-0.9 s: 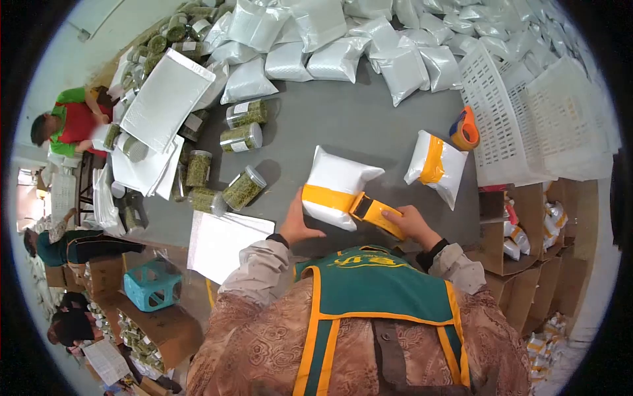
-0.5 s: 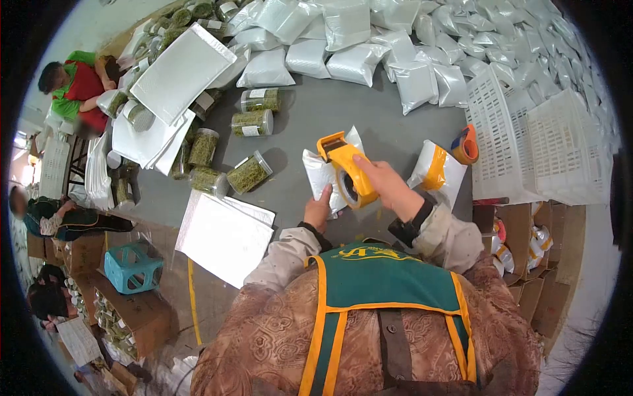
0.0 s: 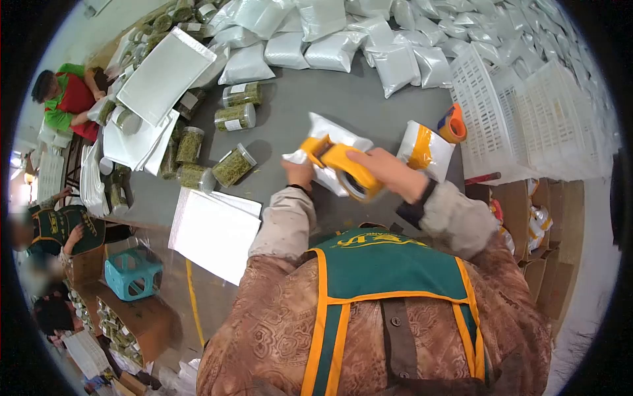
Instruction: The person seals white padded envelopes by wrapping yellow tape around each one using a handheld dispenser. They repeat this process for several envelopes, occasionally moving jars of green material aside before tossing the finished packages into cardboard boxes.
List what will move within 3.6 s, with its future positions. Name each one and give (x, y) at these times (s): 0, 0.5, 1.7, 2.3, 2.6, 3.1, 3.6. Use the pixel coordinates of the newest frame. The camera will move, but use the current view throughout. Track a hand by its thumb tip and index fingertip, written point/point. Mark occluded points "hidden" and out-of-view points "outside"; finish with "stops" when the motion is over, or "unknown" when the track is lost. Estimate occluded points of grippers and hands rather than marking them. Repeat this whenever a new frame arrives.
white padded envelope with yellow tape: (329, 151) (342, 160) (344, 152) (312, 163) (340, 148) (345, 126) (418, 155)
yellow handheld tape dispenser: (347, 169) (390, 199) (389, 192) (405, 183) (410, 197) (402, 211) (402, 211)
white padded envelope with yellow tape: (425, 150) (425, 150) (425, 150) (425, 150) (425, 150) (424, 147) (591, 214)
left hand: (312, 153)/(289, 154) (308, 154)/(325, 159) (347, 190)/(347, 159) (303, 169)/(286, 163) (340, 160)/(310, 149) (323, 131)/(338, 132) (395, 153)/(404, 157)
right hand: (350, 156)/(358, 170) (402, 196)/(401, 203) (387, 189)/(400, 190) (407, 178)/(417, 189) (411, 204)/(424, 206) (431, 179)/(431, 183) (558, 240)/(553, 223)

